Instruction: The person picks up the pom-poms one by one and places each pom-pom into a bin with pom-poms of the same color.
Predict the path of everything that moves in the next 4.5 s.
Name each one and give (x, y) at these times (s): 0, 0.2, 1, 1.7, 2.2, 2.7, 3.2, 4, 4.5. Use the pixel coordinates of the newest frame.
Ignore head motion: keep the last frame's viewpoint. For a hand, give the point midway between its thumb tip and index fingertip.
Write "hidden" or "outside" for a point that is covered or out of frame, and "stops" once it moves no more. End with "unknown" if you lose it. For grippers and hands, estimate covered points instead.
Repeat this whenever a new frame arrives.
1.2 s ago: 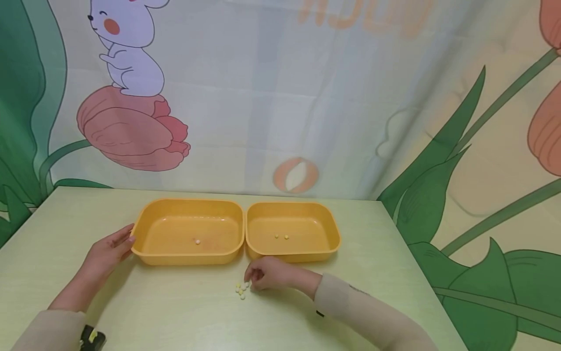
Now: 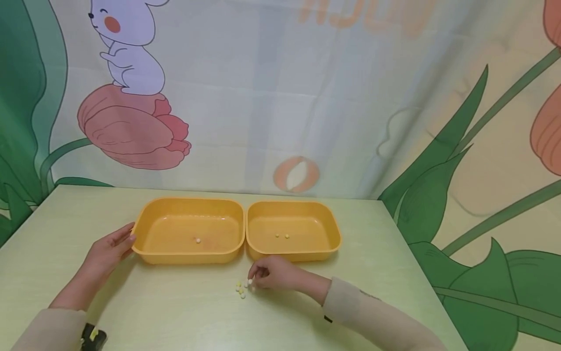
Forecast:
small white pom-pom: (250, 282) (250, 276) (233, 233) (214, 220) (202, 215) (194, 214) (187, 212) (189, 225) (190, 234)
right hand: (255, 274) (256, 268) (238, 231) (222, 216) (210, 213) (203, 212) (197, 211) (200, 221) (200, 225)

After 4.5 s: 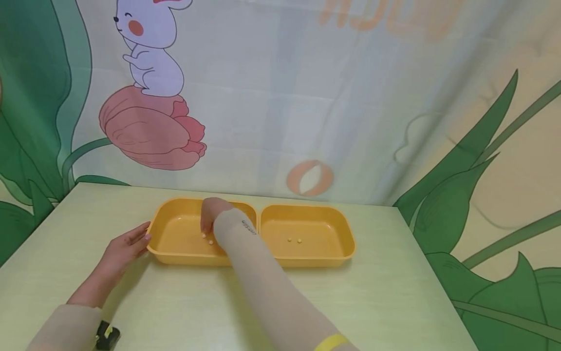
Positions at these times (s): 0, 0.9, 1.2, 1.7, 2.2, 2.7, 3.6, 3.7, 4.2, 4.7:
right hand: (213, 226) (208, 212) (214, 206) (230, 222) (244, 242) (257, 265) (263, 281) stops

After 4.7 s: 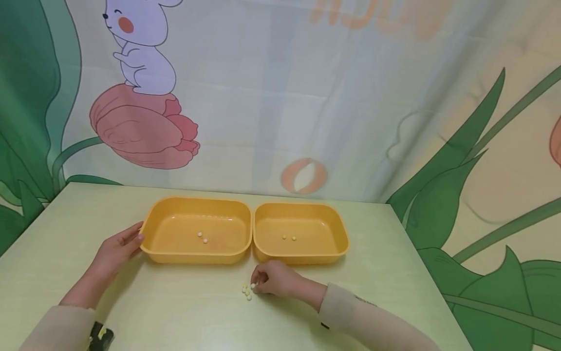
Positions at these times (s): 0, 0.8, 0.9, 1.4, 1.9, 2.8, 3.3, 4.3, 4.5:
small white pom-pom: (252, 286) (251, 263) (251, 258) (246, 225) (235, 210) (212, 199) (203, 197) (195, 204) (193, 207)
right hand: (256, 279) (255, 258) (254, 254) (249, 225) (241, 211) (220, 198) (211, 197) (204, 202) (202, 206)

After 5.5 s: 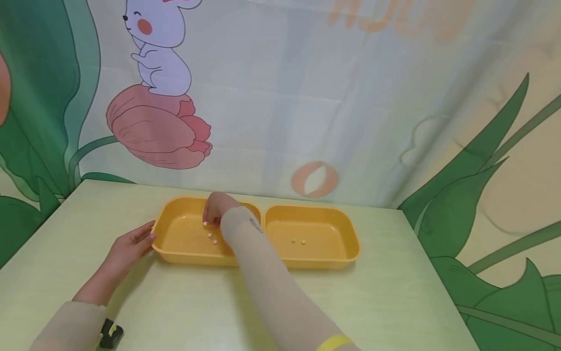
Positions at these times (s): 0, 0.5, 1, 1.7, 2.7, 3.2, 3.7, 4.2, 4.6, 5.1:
small white pom-pom: (205, 223) (205, 226) (201, 237) stops
right hand: (213, 219) (214, 221) (215, 218) (208, 203) (234, 242) (249, 268) (259, 283) (262, 293) stops

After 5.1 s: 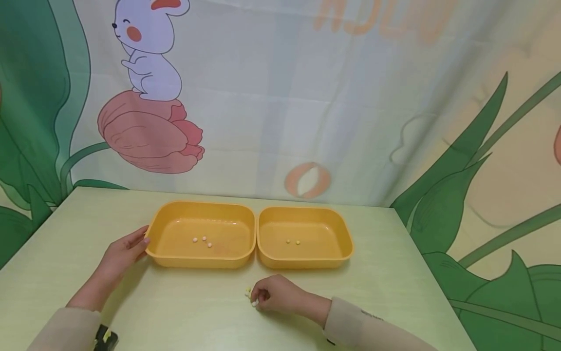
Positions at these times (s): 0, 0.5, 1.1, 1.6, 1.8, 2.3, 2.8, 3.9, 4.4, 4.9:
small white pom-pom: (253, 303) (255, 304) (255, 278) (246, 252) (242, 243) (233, 226) (220, 216) (206, 206) (198, 214) (196, 222)
right hand: (259, 295) (259, 296) (259, 272) (250, 249) (246, 239) (237, 224) (225, 213) (212, 205) (205, 212) (203, 219)

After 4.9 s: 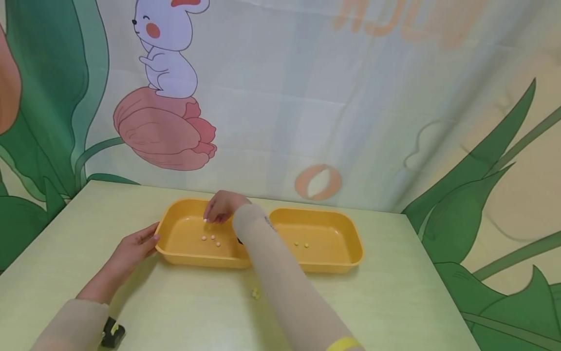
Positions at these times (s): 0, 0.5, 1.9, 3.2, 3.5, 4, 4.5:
small white pom-pom: (206, 220) (209, 228) (210, 234) stops
right hand: (213, 217) (217, 223) (212, 212) (266, 238) (270, 258) (266, 286) (264, 289)

